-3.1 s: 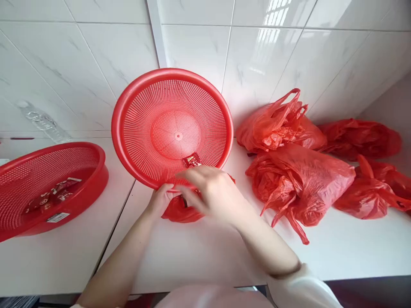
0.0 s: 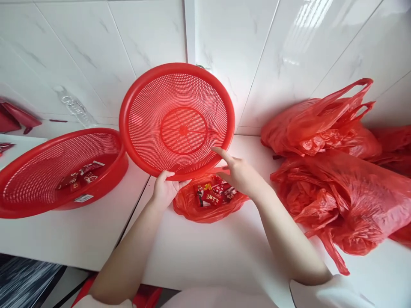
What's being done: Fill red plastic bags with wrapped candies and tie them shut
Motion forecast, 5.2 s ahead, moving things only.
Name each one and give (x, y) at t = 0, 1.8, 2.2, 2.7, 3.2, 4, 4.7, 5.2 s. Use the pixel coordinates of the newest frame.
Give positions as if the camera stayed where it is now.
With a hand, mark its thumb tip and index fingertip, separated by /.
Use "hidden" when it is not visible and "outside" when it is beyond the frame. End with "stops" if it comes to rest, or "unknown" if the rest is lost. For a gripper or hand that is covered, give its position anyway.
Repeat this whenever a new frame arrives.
red plastic colander: (178, 123) (5, 247) (14, 224) (42, 192) stops
red plastic colander: (64, 171) (182, 142) (180, 144) (180, 145) (177, 138) stops
small red plastic bag: (209, 198) (209, 198) (209, 198) (209, 198) (215, 201) (242, 211) (216, 200) (224, 199)
left hand: (176, 172)/(181, 170) (180, 170)/(187, 162) (177, 172)/(187, 161) (179, 173)/(183, 163) (184, 201)/(169, 205) (240, 178)/(238, 133) (216, 145)/(228, 154) (225, 163)/(244, 155)
right hand: (221, 172)/(213, 155) (122, 237)/(131, 208) (82, 226)/(102, 203) (119, 231)/(107, 208) (251, 192)/(251, 197) (272, 162)/(265, 143) (243, 177)/(239, 178) (244, 158)/(233, 142)

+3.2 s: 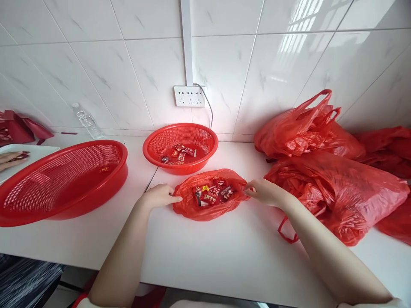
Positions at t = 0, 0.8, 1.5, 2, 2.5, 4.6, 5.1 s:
small red plastic bag: (211, 195) (221, 175) (205, 176) (211, 175) (220, 182) (239, 185) (409, 160)
left hand: (184, 198)/(169, 202) (224, 162)/(222, 130) (207, 141)/(218, 149) (214, 154)/(229, 147) (207, 147)/(218, 138) (201, 162)/(202, 157) (203, 161)/(202, 156)
right hand: (245, 190)/(246, 196) (246, 148)/(239, 134) (230, 166)/(226, 167) (229, 150)/(221, 139) (243, 137)/(235, 138) (219, 185)/(219, 164) outside

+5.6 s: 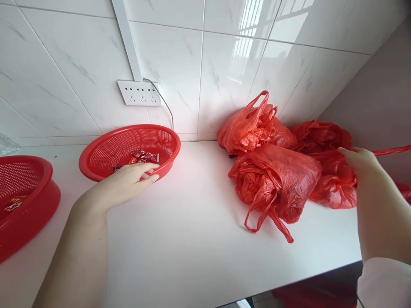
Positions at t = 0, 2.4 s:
left hand: (157, 175)/(159, 168) (178, 199)/(188, 203)

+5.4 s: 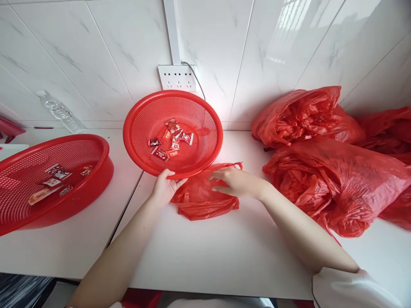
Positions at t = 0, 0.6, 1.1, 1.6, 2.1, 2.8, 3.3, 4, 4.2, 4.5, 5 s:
red plastic colander: (173, 134) (198, 131) (195, 131) (187, 127) (170, 118) (190, 123) (179, 122) (178, 121) (174, 119) (175, 119) (182, 120)
red candy packet with white edges: hidden hidden (213, 158) (209, 164) (210, 192) stops
red patterned candy packet: hidden hidden hidden hidden (191, 154) (209, 159) (215, 156) (210, 164) (212, 166) (214, 181) (214, 181)
left hand: (176, 172)/(178, 167) (189, 182)/(199, 176) (186, 179)/(196, 173) (183, 176)/(192, 169) (178, 173)/(183, 163) (187, 180)/(195, 173) (181, 175)/(189, 169) (180, 174)/(187, 169) (179, 173)/(185, 166) (181, 174)/(187, 166) (183, 176)/(191, 171)

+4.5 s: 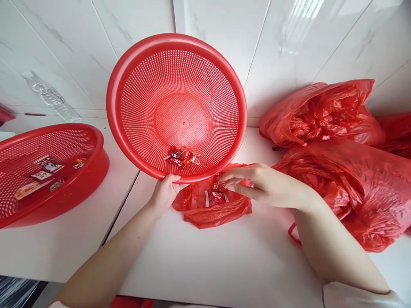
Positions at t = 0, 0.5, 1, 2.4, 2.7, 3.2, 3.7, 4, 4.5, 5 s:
red plastic colander: (177, 109) (184, 112) (183, 114) (189, 115) (175, 108) (208, 113) (194, 108) (180, 97) (180, 104) (190, 108)
small orange-red wrapped candy: hidden (197, 161) (197, 161) (207, 164) (216, 175) hidden hidden hidden hidden hidden
red and white wrapped candy: hidden hidden hidden hidden hidden (201, 176) (214, 167) (217, 167) (201, 191) (201, 191)
left hand: (181, 175)/(189, 166) (184, 178)/(193, 172) (183, 177)/(192, 171) (183, 180)/(192, 169) (179, 175)/(188, 166) (190, 187)/(199, 173) (186, 181)/(194, 170) (180, 176)/(185, 167) (180, 176)/(189, 165) (183, 179)/(191, 169)
right hand: (236, 190)/(224, 191) outside/(381, 203) unknown

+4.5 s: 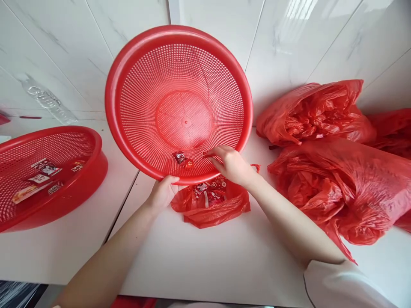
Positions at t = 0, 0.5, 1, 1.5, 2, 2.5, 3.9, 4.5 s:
red plastic colander: (179, 106) (188, 110) (183, 110) (202, 115) (187, 111) (178, 102) (172, 102) (158, 106)
small red wrapped candy: (188, 163) (188, 163) (188, 163) (198, 172) (205, 170) (213, 169) hidden hidden
dark red wrapped candy: (180, 157) (180, 157) (180, 157) (180, 157) (180, 157) (180, 157) (205, 170) (207, 188)
left hand: (180, 176)/(188, 165) (183, 179)/(191, 169) (181, 177)/(189, 168) (189, 184)/(196, 171) (183, 178)/(189, 166) (179, 176)/(184, 162) (174, 172)/(179, 161) (165, 168)/(169, 157)
right hand: (211, 160)/(206, 157) (214, 153)/(209, 150) (211, 162)/(205, 155) (196, 177)/(193, 164) (208, 173)/(193, 164) (213, 169)/(203, 164) (210, 171)/(200, 162) (217, 161)/(211, 149)

